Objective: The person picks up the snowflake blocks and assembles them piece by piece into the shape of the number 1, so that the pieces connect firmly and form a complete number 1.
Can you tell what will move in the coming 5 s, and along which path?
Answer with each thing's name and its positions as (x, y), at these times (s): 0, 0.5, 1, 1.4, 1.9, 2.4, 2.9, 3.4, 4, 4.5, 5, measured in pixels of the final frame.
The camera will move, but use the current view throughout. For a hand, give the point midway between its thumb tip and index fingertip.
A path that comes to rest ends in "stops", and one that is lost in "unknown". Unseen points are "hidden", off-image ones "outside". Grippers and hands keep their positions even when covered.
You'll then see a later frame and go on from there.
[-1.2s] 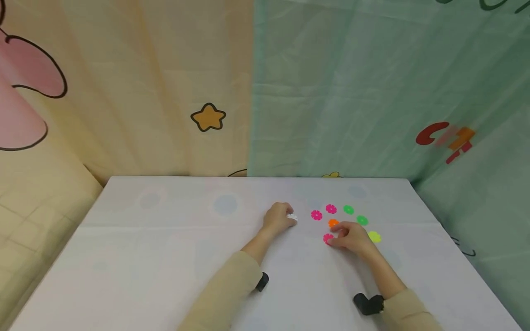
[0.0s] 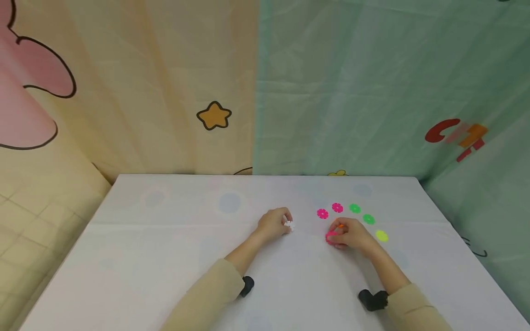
white snowflake block: (289, 225) (284, 226) (288, 234) (287, 239) (281, 237) (277, 236) (279, 240) (280, 240) (278, 242) stops
coral-pink snowflake block: (331, 236) (321, 233) (306, 232) (300, 235) (296, 236) (292, 235) (292, 234) (290, 234) (287, 234) (284, 233) (283, 233)
left hand: (289, 227) (286, 229) (289, 238) (289, 243) (283, 241) (279, 241) (279, 243) (279, 243) (277, 242) stops
right hand: (329, 236) (319, 230) (305, 229) (297, 233) (293, 233) (290, 231) (290, 230) (290, 234) (289, 234) (285, 234) (281, 234)

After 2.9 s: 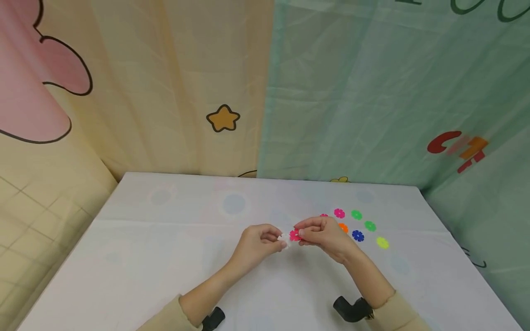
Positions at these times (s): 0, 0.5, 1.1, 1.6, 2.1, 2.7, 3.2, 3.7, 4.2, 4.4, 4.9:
white snowflake block: (283, 241) (285, 241) (282, 243) (281, 244) (281, 245) (279, 246) (280, 248) (280, 254) (279, 260) stops
coral-pink snowflake block: (296, 235) (295, 235) (292, 235) (289, 234) (288, 234) (286, 235) (287, 237) (285, 241) (284, 245) stops
right hand: (295, 232) (294, 236) (294, 235) (289, 235) (286, 235) (284, 237) (288, 237) (285, 239) (285, 244) (284, 245) (291, 236)

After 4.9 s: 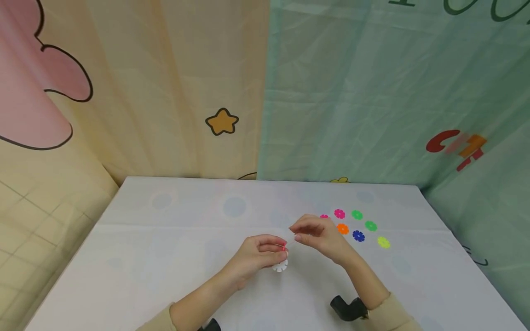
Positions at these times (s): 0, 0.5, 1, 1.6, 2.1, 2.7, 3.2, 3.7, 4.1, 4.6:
white snowflake block: (280, 264) (274, 264) (270, 258) (266, 255) stops
coral-pink snowflake block: (283, 249) (280, 247) (274, 242) (270, 240) stops
yellow snowflake block: (383, 243) (383, 243) (383, 243) (383, 243) (383, 243) (382, 240) (382, 241) (383, 240) (383, 239) (369, 233)
left hand: (286, 251) (282, 250) (275, 244) (271, 240) stops
right hand: (291, 236) (321, 231) (357, 225) (384, 228) (392, 239) (384, 242) (384, 242) (384, 244) (384, 244) (371, 231)

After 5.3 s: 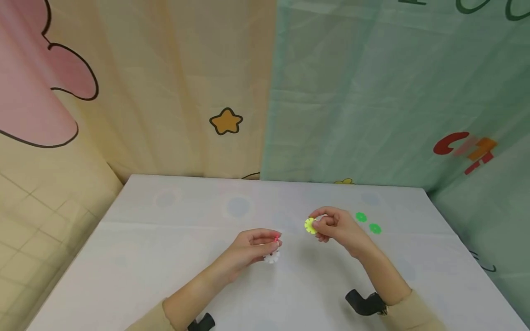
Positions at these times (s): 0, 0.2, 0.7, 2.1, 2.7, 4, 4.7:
white snowflake block: (272, 257) (274, 257) (273, 257) (267, 263) (268, 259) (266, 265) (272, 268)
coral-pink snowflake block: (277, 241) (279, 242) (280, 242) (275, 248) (274, 244) (271, 252) hidden
yellow snowflake block: (311, 225) (302, 228) (286, 231) (281, 240) (280, 236) (275, 242) (280, 242)
right hand: (310, 224) (299, 225) (283, 229) (277, 237) (276, 235) (272, 240) (278, 238)

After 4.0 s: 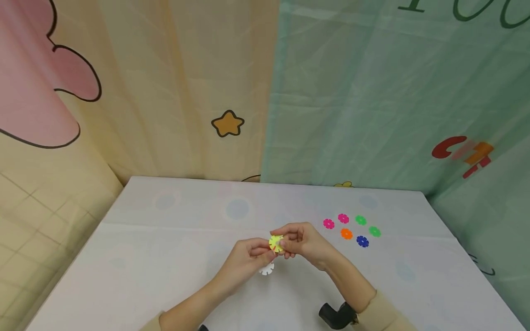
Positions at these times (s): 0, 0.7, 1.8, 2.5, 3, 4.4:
left hand: (276, 253) (281, 253) (279, 247) (278, 245) (272, 243) (269, 238)
right hand: (273, 241) (279, 240) (280, 240) (296, 231) (338, 220) (382, 231)

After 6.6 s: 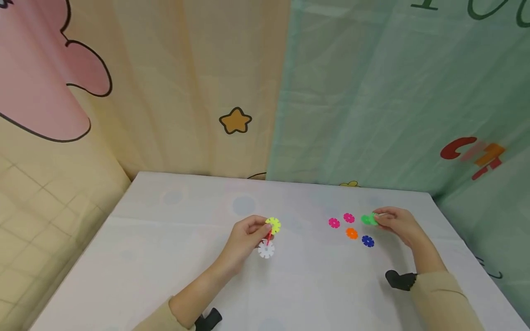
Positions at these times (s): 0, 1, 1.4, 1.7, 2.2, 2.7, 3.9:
white snowflake block: (266, 249) (273, 252) (274, 252) (272, 253) (275, 255) (273, 255) (274, 263)
coral-pink snowflake block: (269, 237) (277, 240) (278, 240) (277, 241) (279, 243) (277, 243) (277, 249)
yellow snowflake block: (272, 226) (281, 228) (282, 229) (281, 230) (284, 231) (282, 231) (283, 238)
green snowflake block: (374, 219) (325, 216) (306, 214) (294, 215) (291, 216) (288, 217) (282, 224)
left hand: (270, 227) (278, 230) (279, 230) (278, 231) (281, 233) (279, 232) (279, 237)
right hand: (374, 215) (324, 213) (305, 212) (294, 214) (291, 214) (287, 214) (282, 221)

